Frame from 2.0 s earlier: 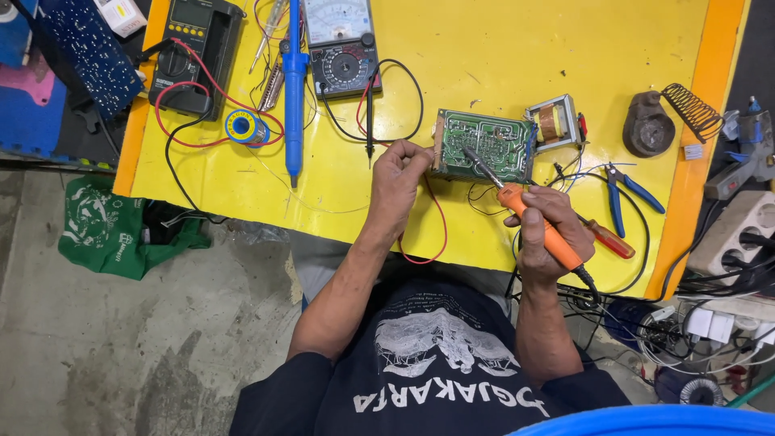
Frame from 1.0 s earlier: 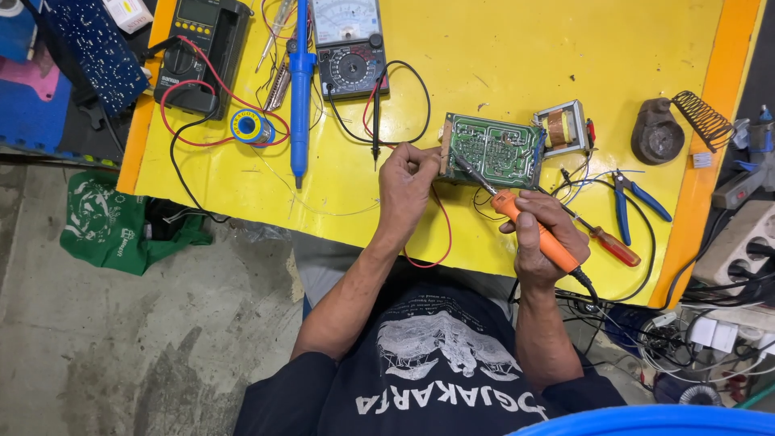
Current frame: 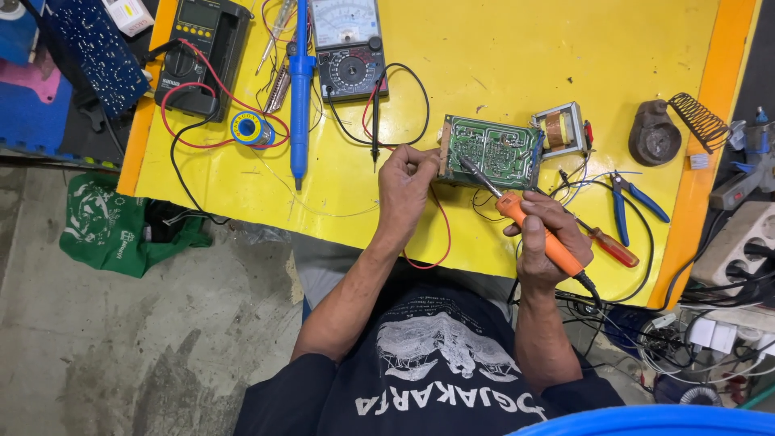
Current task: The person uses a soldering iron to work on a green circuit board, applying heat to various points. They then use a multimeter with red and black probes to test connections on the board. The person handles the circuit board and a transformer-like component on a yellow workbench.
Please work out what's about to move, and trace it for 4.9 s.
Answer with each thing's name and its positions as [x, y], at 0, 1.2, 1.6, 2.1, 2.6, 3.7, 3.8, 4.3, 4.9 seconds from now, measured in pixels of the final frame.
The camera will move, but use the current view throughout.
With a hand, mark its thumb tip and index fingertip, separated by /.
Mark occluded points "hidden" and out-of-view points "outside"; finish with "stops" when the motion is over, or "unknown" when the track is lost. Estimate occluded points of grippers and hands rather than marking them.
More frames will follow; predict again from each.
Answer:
orange soldering iron: [536, 230] [531, 229] [530, 231] [598, 236] [746, 232] [737, 182] stops
left hand: [439, 161]/[438, 167] [436, 163]/[437, 167] [437, 162]/[438, 164] [438, 162]/[437, 165] [435, 159]/[431, 166] [442, 151]/[439, 151] [436, 151]/[434, 150] [446, 148]/[435, 138] [446, 149]/[433, 135]
right hand: [529, 220]/[524, 208] [523, 219]/[519, 209] [522, 220]/[517, 210] [606, 224]/[598, 212] [773, 226]/[752, 224] [481, 207]/[536, 129] [481, 203]/[522, 123] [486, 192]/[510, 120] [483, 192]/[516, 118]

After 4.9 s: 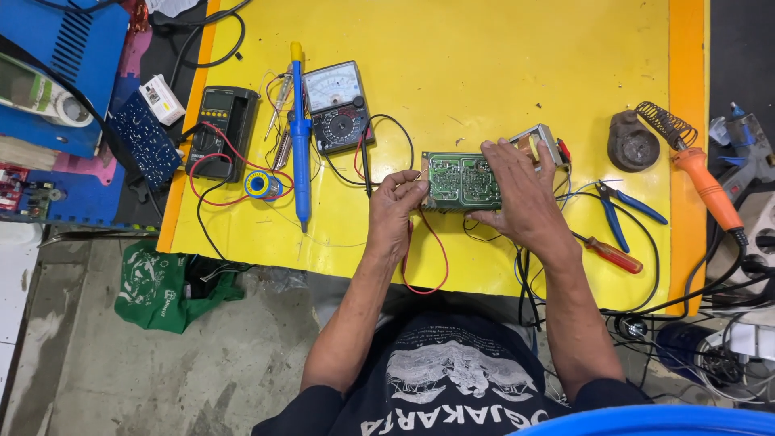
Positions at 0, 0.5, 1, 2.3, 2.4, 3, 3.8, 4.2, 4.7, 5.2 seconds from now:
left hand: [426, 183]/[415, 172] [429, 184]/[428, 176] [430, 184]/[434, 180] [425, 179]/[432, 182] [425, 181]/[432, 183] [425, 182]/[431, 181] [420, 187]/[427, 189] [414, 187]/[420, 183] [384, 174]/[390, 175] [433, 176]/[430, 172]
right hand: [467, 217]/[482, 149] [474, 209]/[510, 169] [476, 211]/[509, 170] [474, 207]/[504, 172] [473, 207]/[504, 173] [475, 204]/[507, 172] [435, 230]/[438, 222] [435, 226]/[438, 222] [453, 229]/[451, 224] [497, 189]/[517, 172]

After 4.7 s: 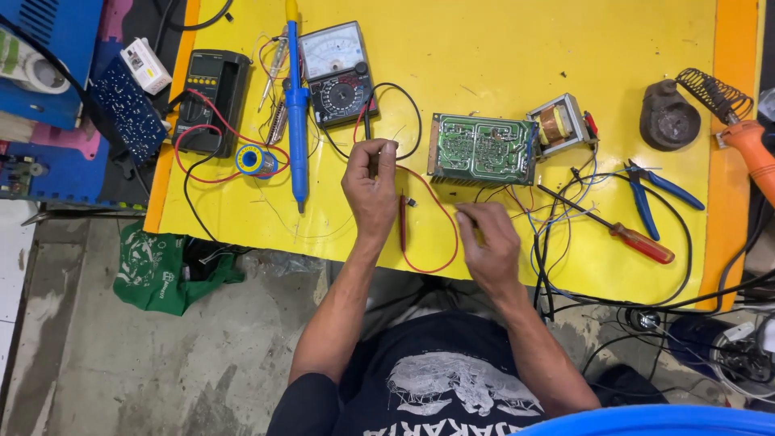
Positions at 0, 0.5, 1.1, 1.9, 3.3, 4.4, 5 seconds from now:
red multimeter probe: [402, 220] [402, 220] [402, 220] [405, 216] [525, 220] [495, 184] [476, 209]
black multimeter probe: [367, 125] [367, 125] [367, 125] [367, 125] [359, 135] [408, 210] [406, 209]
left hand: [386, 145]/[393, 147] [441, 149]/[438, 145] [389, 150]/[385, 134] [374, 174]/[388, 161] [372, 146]/[351, 145] [428, 210]/[430, 195] [431, 203]/[434, 189]
right hand: [462, 211]/[460, 205] [514, 166]/[537, 147] [538, 179]/[556, 156] [407, 226]/[397, 234] [535, 217]/[507, 198] [464, 214]/[483, 175] [459, 199]/[456, 179]

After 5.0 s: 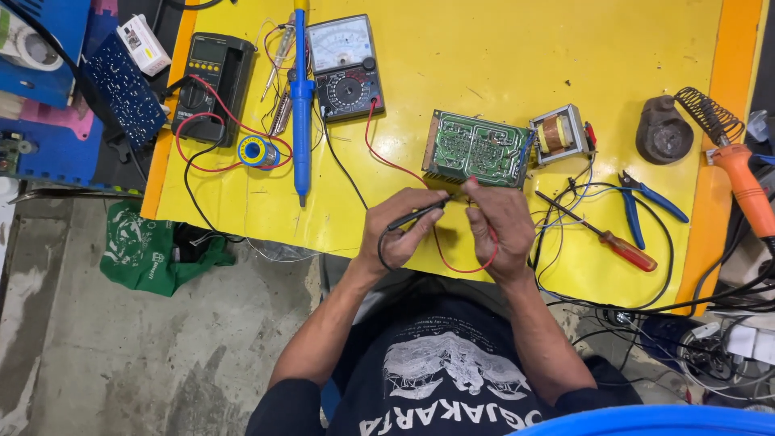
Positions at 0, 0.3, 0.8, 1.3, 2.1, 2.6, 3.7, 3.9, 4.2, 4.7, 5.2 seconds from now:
red multimeter probe: [484, 220] [499, 185] [500, 185] [499, 186] [488, 187] [486, 187] [486, 183] [486, 182] [486, 182] [487, 183] [490, 171]
black multimeter probe: [415, 216] [397, 178] [405, 175] stops
left hand: [440, 211]/[444, 198] [418, 171]/[419, 158] [429, 165]/[429, 156] stops
right hand: [467, 208]/[464, 188] [487, 182]/[496, 160] [482, 174]/[487, 162] [481, 175]/[487, 166] [473, 177]/[479, 167] [471, 178]/[477, 167] [472, 177]/[478, 165] [472, 177]/[478, 166] [471, 177]/[477, 166] [472, 178]/[478, 167] [475, 164]/[480, 155]

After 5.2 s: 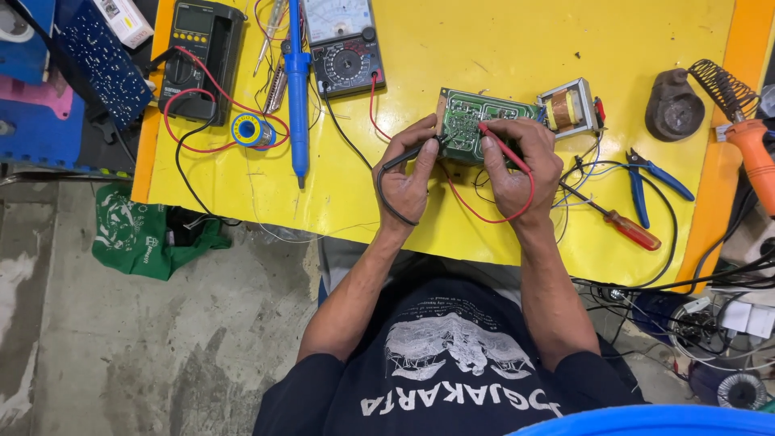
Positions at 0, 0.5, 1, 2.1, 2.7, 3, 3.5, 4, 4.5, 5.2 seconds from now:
red multimeter probe: [503, 145] [493, 146] [493, 153] [498, 170] [495, 168] stops
black multimeter probe: [412, 151] [407, 150] [401, 158] [413, 168] stops
left hand: [435, 144]/[435, 133] [430, 140]/[430, 129] [422, 145]/[424, 137] [438, 154]/[439, 147] [437, 157]/[437, 150] stops
right hand: [484, 138]/[490, 128] [475, 137]/[479, 127] [472, 145]/[477, 136] [477, 158]/[479, 154] [472, 156]/[473, 153] stops

